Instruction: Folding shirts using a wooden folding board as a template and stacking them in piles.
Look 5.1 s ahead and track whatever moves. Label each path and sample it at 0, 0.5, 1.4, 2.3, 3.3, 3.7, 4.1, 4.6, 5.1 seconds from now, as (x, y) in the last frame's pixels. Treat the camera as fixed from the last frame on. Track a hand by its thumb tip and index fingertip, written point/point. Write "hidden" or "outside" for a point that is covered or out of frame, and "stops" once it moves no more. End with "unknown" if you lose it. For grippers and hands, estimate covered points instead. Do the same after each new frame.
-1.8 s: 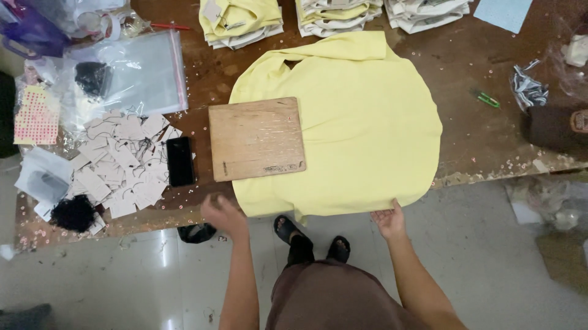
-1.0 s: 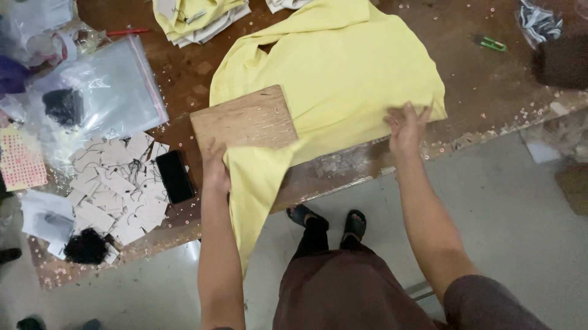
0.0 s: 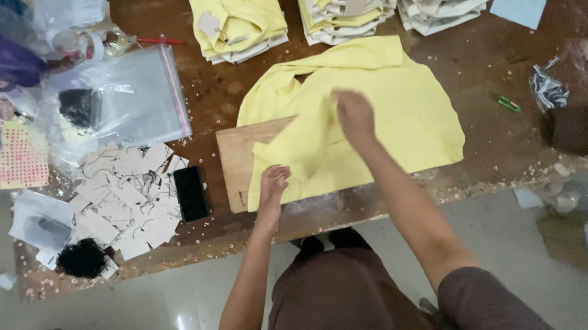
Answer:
yellow long-sleeved shirt: (354, 124) (362, 113) (349, 111) (344, 140) (349, 150) (359, 148) (359, 144) (350, 154) (339, 157)
left hand: (286, 185)/(280, 172) (277, 170)/(277, 167) (271, 93)/(265, 94) (271, 161)/(268, 159) (279, 184)/(268, 173) (321, 173)/(313, 160) (373, 155)/(356, 144) (460, 156)/(455, 138) (404, 173)/(395, 172)
right hand: (338, 116)/(332, 110) (425, 126)/(419, 112) (396, 65)/(394, 62) (236, 86)/(242, 72) (274, 139)/(277, 124) (290, 133)/(296, 120) (457, 105)/(463, 91) (430, 101)/(425, 102) (429, 135)/(413, 136)

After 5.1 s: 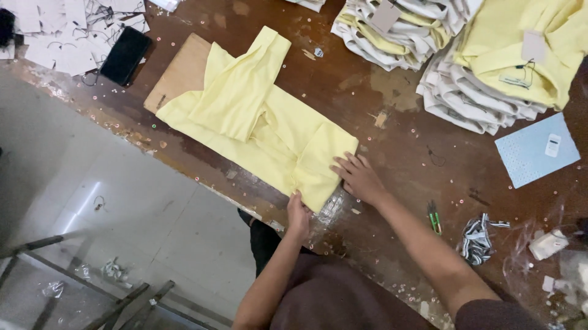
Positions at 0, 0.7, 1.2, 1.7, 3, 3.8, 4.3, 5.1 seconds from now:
yellow long-sleeved shirt: (259, 130) (251, 126) (255, 124) (247, 121) (240, 118) (239, 105) stops
wooden folding board: (182, 73) (182, 73) (179, 71) (242, 152) (273, 158) (361, 145) stops
left hand: (297, 190)/(297, 187) (176, 123)/(187, 124) (146, 100)/(148, 110) (180, 160)/(178, 158) (195, 154)/(187, 156) (149, 95)/(150, 105) outside outside
right hand: (344, 179)/(330, 167) (190, 84)/(193, 81) (204, 60)/(223, 54) (223, 68)/(226, 62) (273, 162)/(275, 163) (171, 90)/(188, 72) (162, 72)/(180, 60) (179, 88)/(195, 69)

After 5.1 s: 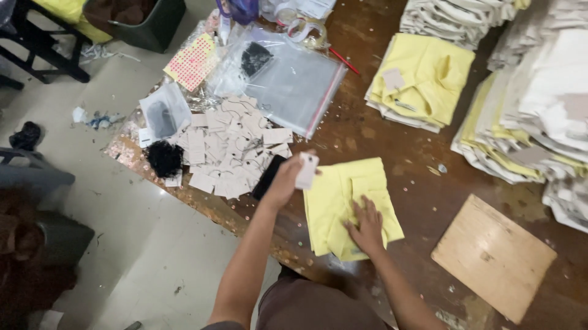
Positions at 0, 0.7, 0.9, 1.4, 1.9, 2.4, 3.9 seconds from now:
yellow long-sleeved shirt: (350, 206) (338, 194) (339, 177) (336, 186) (342, 206) stops
paper hang tag with black string: (307, 171) (404, 291) (419, 307) (403, 303) (398, 303) (395, 306) (362, 294)
left hand: (307, 160)/(316, 159) (358, 263)/(360, 248) (357, 244)/(357, 229) (348, 243)/(351, 240) (369, 276)/(375, 267) (361, 265)/(360, 263) (368, 277)/(374, 261)
right hand: (342, 221)/(352, 202) (423, 260)/(420, 270) (387, 270)/(386, 264) (368, 265)/(365, 263) (367, 265)/(361, 267) (364, 275)/(361, 266) (369, 271)/(367, 267)

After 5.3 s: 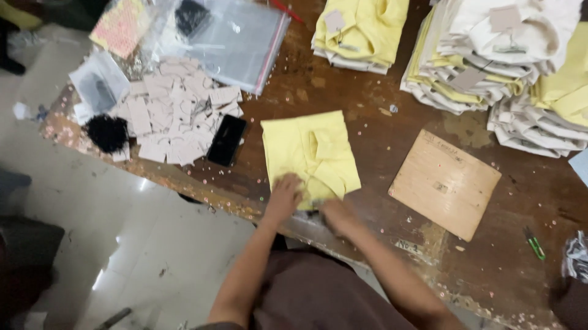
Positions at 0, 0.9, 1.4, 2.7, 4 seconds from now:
yellow long-sleeved shirt: (310, 158) (325, 128) (366, 16) hidden (359, 35)
paper hang tag with black string: hidden (313, 130) (354, 7) hidden hidden
left hand: (300, 194)/(300, 183) (314, 124)/(295, 110) (344, 7)/outside outside outside
right hand: (318, 208)/(319, 207) (348, 115)/(355, 110) (389, 16)/(413, 2) outside outside

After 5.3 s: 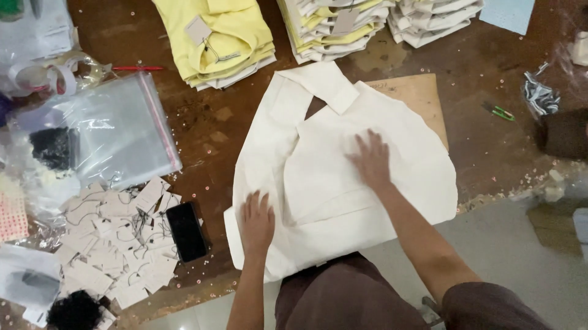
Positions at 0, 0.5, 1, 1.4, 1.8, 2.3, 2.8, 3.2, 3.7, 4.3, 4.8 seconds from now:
wooden folding board: (415, 97) (415, 97) (413, 77) (365, 136) (320, 193) (265, 199) (254, 194) stops
white long-sleeved shirt: (335, 174) (329, 171) (340, 161) (339, 165) (339, 162) (339, 162) (342, 170) (353, 187) (355, 166) (347, 161) (346, 146)
left hand: (271, 208)/(266, 195) (261, 151)/(250, 137) (376, 156)/(372, 136) (330, 174)/(328, 160) (249, 259)/(247, 250) (231, 258)/(218, 248) (288, 276)/(275, 271) (289, 300)/(274, 293) (249, 269)/(238, 262) (255, 246)/(268, 234) (280, 231)/(272, 220)
right hand: (349, 157)/(355, 137) (378, 121)/(390, 107) (435, 103)/(440, 109) unknown

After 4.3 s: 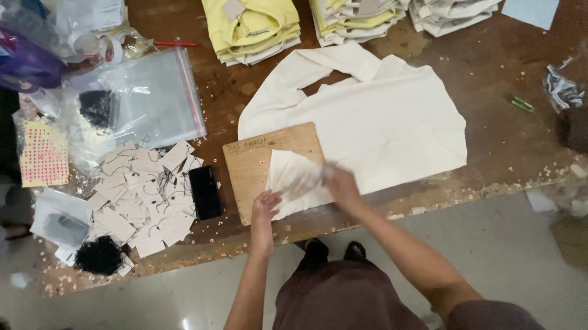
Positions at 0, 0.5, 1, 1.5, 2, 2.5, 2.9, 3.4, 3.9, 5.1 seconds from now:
white long-sleeved shirt: (358, 128) (358, 122) (349, 127) (353, 144) (354, 149) (345, 147) (348, 154) (353, 154) (354, 156) (335, 164)
left hand: (266, 197)/(279, 191) (290, 196)/(283, 185) (264, 95)/(244, 89) (274, 169)/(271, 168) (275, 176)/(270, 173) (275, 174)/(282, 175) (283, 189)/(271, 181) (317, 166)/(310, 153) (467, 165)/(462, 141) (429, 166)/(419, 167)
right hand: (324, 181)/(318, 168) (432, 138)/(439, 131) (385, 60)/(382, 49) (430, 129)/(427, 125) (347, 72)/(341, 67) (357, 193)/(348, 193) (277, 147)/(274, 133) (399, 115)/(401, 98) (446, 95)/(440, 80) (408, 106)/(402, 108)

